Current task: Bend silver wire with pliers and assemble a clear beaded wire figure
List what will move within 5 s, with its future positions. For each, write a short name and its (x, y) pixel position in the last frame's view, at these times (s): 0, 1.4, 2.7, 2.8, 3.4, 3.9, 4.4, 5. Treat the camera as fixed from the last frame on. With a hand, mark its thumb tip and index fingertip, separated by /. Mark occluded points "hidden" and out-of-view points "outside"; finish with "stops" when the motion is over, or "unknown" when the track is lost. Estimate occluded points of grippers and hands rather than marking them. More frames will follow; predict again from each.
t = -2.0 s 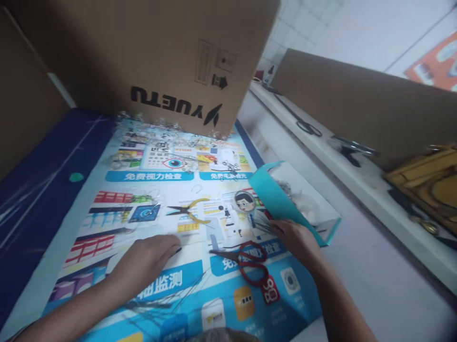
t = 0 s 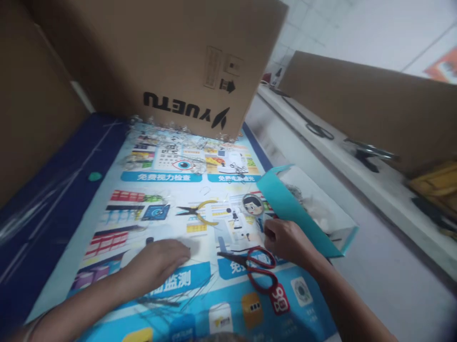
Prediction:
bundle of short silver wires: (264, 231) (180, 243) (179, 246) stops
short silver wire piece: hidden hidden hidden hidden hidden (190, 218) (200, 196) (178, 217)
left hand: (184, 260)/(189, 263) (157, 308)/(160, 317) (156, 274)/(162, 272) (154, 273)/(162, 269) (172, 244)/(175, 248) (178, 236)/(181, 241) (179, 222)/(180, 226) (168, 223)/(178, 225)
right hand: (271, 236)/(270, 238) (199, 249)/(194, 255) (199, 244)/(199, 250) (201, 242)/(200, 249) (195, 242)/(192, 249) (203, 215)/(203, 221) (204, 194)/(206, 189) (187, 214)/(187, 217)

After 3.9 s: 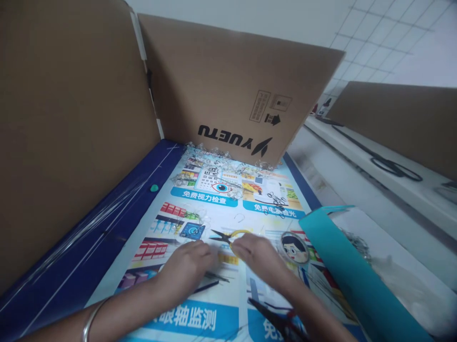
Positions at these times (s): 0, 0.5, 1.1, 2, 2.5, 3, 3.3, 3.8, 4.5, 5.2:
short silver wire piece: (224, 246) (233, 223) (212, 243) (210, 246) (208, 247) (216, 246) (253, 222) (252, 222) stops
left hand: (210, 263)/(212, 269) (215, 247)/(214, 253) (204, 245)/(211, 250) (213, 242)/(211, 245) (212, 242)/(211, 246) (215, 248)/(211, 252) (202, 263)/(205, 268) (198, 269)/(201, 273) (196, 266)/(199, 271) (195, 264)/(195, 275)
right hand: (237, 246)/(236, 253) (238, 221)/(241, 216) (223, 241)/(222, 244) (215, 245)/(215, 248) (214, 245)/(215, 249) (225, 242)/(225, 244) (254, 218)/(255, 215) (258, 218)/(259, 218) (220, 273)/(224, 282) (219, 271)/(220, 279)

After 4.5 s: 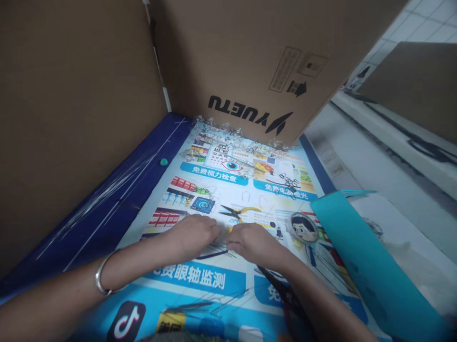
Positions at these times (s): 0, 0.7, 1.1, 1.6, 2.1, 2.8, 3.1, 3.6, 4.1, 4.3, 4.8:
short silver wire piece: hidden hidden hidden (222, 234) (224, 221) (223, 223) (226, 224) (264, 200) (266, 199) (265, 200) (264, 203)
left hand: (207, 236)/(210, 240) (206, 234)/(206, 244) (208, 233)/(208, 242) (209, 235)/(210, 242) (219, 223)/(220, 225) (227, 221)/(221, 224) (228, 223)/(223, 226) (227, 225)/(222, 226) (211, 230)/(213, 235) (203, 240)/(204, 242) (197, 239)/(206, 244)
right hand: (230, 244)/(233, 252) (229, 242)/(230, 249) (231, 238)/(232, 246) (234, 238)/(232, 246) (226, 226)/(228, 227) (227, 224)/(229, 225) (225, 225)/(228, 225) (266, 201)/(264, 198) (269, 197)/(269, 195) (275, 198)/(272, 202) (240, 240)/(244, 248)

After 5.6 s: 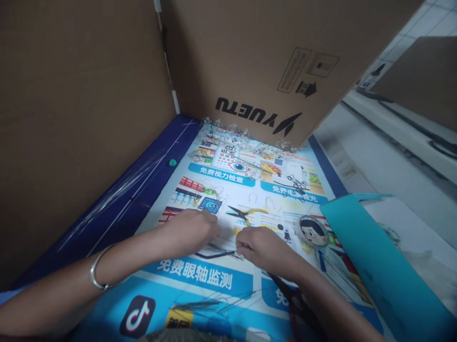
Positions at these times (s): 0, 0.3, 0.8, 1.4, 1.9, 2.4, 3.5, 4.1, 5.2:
short silver wire piece: hidden hidden (229, 236) (232, 225) (232, 229) (237, 227) (281, 199) (272, 204) (272, 204)
left hand: (210, 233)/(209, 241) (211, 236)/(211, 246) (217, 238)/(217, 245) (229, 225)/(226, 227) (237, 225)/(227, 228) (234, 236)/(228, 236) (211, 245)/(214, 251) (206, 242)/(212, 246) (211, 245)/(217, 255)
right hand: (242, 247)/(245, 254) (240, 248)/(241, 254) (238, 244)/(238, 251) (235, 228)/(236, 229) (234, 225)/(236, 228) (242, 222)/(244, 224) (290, 197)/(286, 198) (245, 257)/(245, 253) (246, 254)/(245, 260)

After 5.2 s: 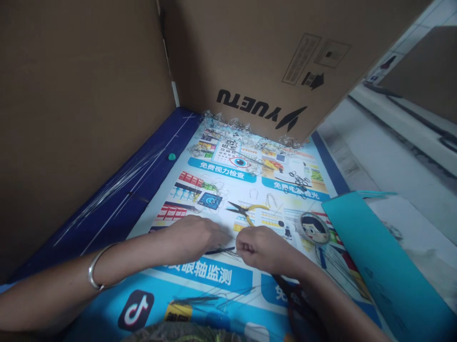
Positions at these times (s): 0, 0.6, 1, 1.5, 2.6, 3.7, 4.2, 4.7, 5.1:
short silver wire piece: hidden hidden (229, 236) (229, 223) (230, 227) (235, 221) (232, 223) (236, 218) (237, 214)
left hand: (210, 241)/(216, 251) (219, 245)/(216, 248) (215, 241)/(215, 245) (216, 224)/(221, 229) (235, 228)/(226, 232) (216, 234)/(220, 236) (207, 240)/(221, 236) unknown
right hand: (246, 250)/(244, 256) (238, 248)/(238, 255) (241, 246)/(236, 248) (241, 230)/(237, 235) (232, 223)/(234, 229) (237, 221)/(238, 224) (238, 224)/(237, 226) (242, 221)/(239, 222) (244, 217)/(241, 218)

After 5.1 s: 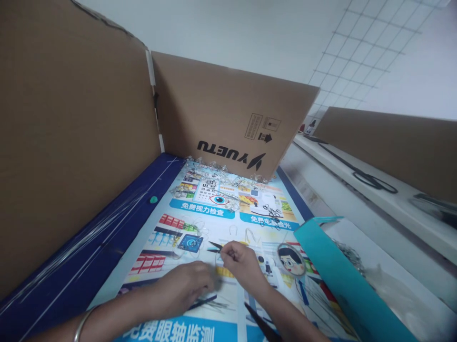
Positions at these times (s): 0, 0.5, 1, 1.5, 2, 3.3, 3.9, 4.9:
short silver wire piece: (217, 255) (243, 234) (249, 235) stops
short silver wire piece: hidden hidden hidden hidden (211, 273) (210, 270) (211, 271) (218, 257)
left hand: (203, 287)/(210, 298) (208, 272)/(209, 282) (206, 269)/(208, 278) (198, 269)/(204, 276) (199, 276)/(201, 285) (213, 268)/(207, 272) (212, 276)/(205, 277) (211, 270)/(205, 274)
right hand: (224, 257)/(222, 259) (246, 234)/(245, 235) (251, 232)/(251, 227) (228, 258)/(223, 260) (222, 277)/(221, 283) (213, 267)/(215, 270) (213, 273)/(215, 274) (226, 254)/(227, 255)

